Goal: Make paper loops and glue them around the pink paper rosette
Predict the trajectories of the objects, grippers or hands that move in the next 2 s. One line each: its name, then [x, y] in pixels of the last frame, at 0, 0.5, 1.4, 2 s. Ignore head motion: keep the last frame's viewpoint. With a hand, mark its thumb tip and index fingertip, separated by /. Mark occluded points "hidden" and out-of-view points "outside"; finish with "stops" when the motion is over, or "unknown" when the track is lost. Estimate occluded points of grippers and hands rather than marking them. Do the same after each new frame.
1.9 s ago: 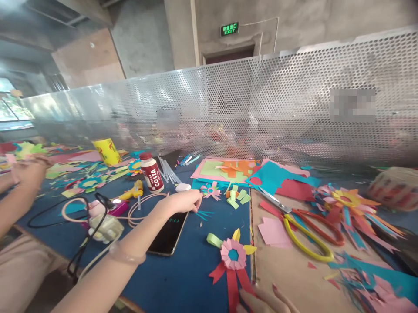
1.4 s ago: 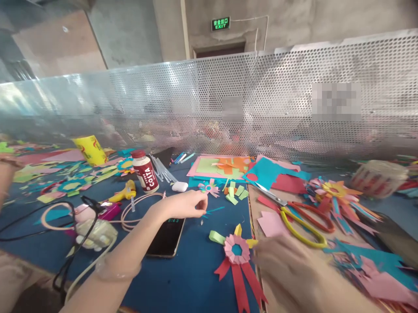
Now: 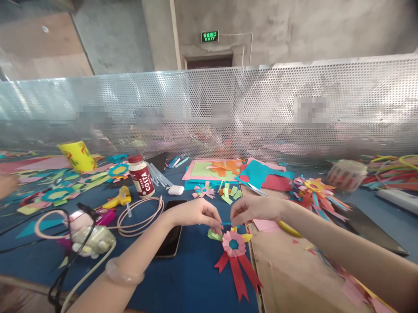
thin blue paper strip: [226, 224] [229, 222] [234, 212] [234, 211]
left hand: [222, 227]/[224, 229] [225, 229]/[226, 226] [232, 217]/[229, 214] [233, 217]/[228, 214]
right hand: [233, 225]/[233, 227] [235, 226]/[235, 229] [236, 214]/[235, 220] [236, 212]/[235, 221]

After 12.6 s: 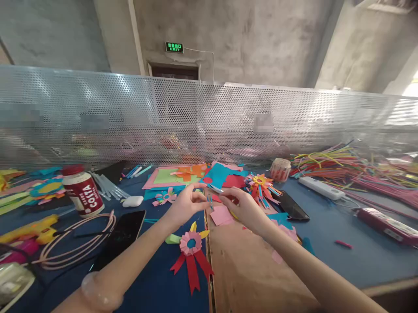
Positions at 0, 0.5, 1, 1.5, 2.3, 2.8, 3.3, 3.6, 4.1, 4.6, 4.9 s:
thin blue paper strip: [210, 203] [215, 212] [215, 212] [215, 212] [216, 211] [215, 212] [216, 210] [213, 211] [220, 229] stops
left hand: [211, 204]/[208, 187] [218, 215]/[214, 196] [216, 215]/[212, 196] [215, 214]/[211, 196] [214, 213]/[210, 197] [215, 213]/[211, 198] [215, 208]/[209, 196] [214, 209]/[209, 200] [220, 228]/[218, 212] stops
right hand: [221, 198]/[218, 200] [218, 211]/[217, 216] [219, 210]/[216, 215] [218, 208]/[215, 214] [219, 208]/[216, 214] [218, 208]/[218, 214] [220, 206]/[216, 211] [226, 217]/[223, 211] [226, 239]/[223, 229] [227, 240]/[221, 226] [229, 241]/[225, 221]

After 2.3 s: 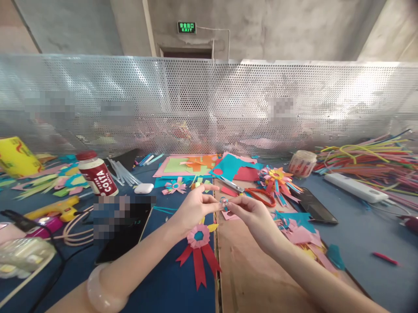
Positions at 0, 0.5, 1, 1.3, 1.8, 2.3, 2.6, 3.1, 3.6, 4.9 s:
thin blue paper strip: [225, 205] [224, 206] [225, 204] [222, 205] [229, 227] [229, 228] [228, 226] [225, 226] stops
left hand: [223, 207]/[219, 190] [224, 208]/[220, 191] [224, 202]/[218, 188] [223, 203]/[217, 192] [228, 226]/[227, 206] [228, 229]/[228, 207] [229, 226]/[226, 205] [228, 228]/[225, 202] stops
right hand: [228, 203]/[225, 208] [228, 203]/[227, 209] [230, 200]/[225, 205] [236, 213]/[233, 207] [236, 238]/[233, 228] [236, 239]/[230, 224] [238, 240]/[235, 220] [231, 217]/[225, 217] [229, 218]/[226, 224] [227, 225]/[224, 228]

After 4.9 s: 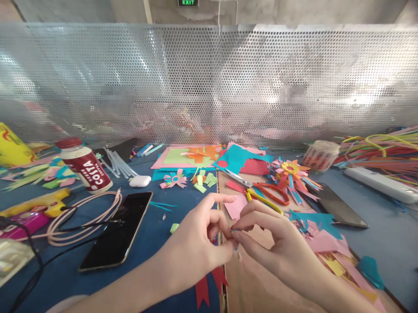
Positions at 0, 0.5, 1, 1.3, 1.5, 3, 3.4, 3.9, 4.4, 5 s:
thin blue paper strip: [234, 239] [234, 230] [235, 233] [235, 234] [236, 234] [240, 232] [239, 230] [241, 222] [239, 218] [236, 217]
left hand: [239, 242]/[234, 204] [236, 235]/[231, 202] [238, 237]/[233, 202] [237, 238]/[233, 203] [240, 237]/[234, 203] [240, 233]/[240, 211] [238, 228]/[242, 212] [234, 213]/[240, 216] [237, 214]/[238, 213] [237, 214]/[237, 216]
right hand: [237, 234]/[233, 238] [247, 213]/[239, 219] [238, 225]/[234, 230] [238, 225]/[237, 232] [236, 222]/[238, 233] [245, 238]/[243, 230] [252, 237]/[245, 225] [248, 224]/[243, 227] [244, 217]/[248, 232] [242, 218]/[238, 226]

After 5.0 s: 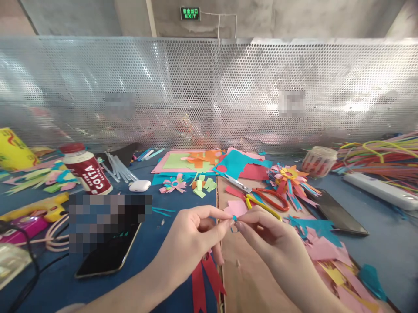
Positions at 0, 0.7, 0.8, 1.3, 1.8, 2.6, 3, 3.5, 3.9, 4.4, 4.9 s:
thin blue paper strip: [234, 223] [236, 226] [236, 226] [236, 227] [237, 227] [245, 260] stops
left hand: [234, 220]/[235, 222] [236, 225]/[236, 229] [235, 225]/[236, 233] [230, 231]/[233, 230] [226, 229]/[232, 231] [238, 274]/[247, 262] [237, 274]/[248, 262] [235, 273]/[247, 262] stops
right hand: [240, 224]/[236, 232] [243, 227]/[240, 231] [244, 227]/[240, 230] [249, 238]/[233, 227] [250, 238]/[237, 230] [255, 276]/[257, 271] stops

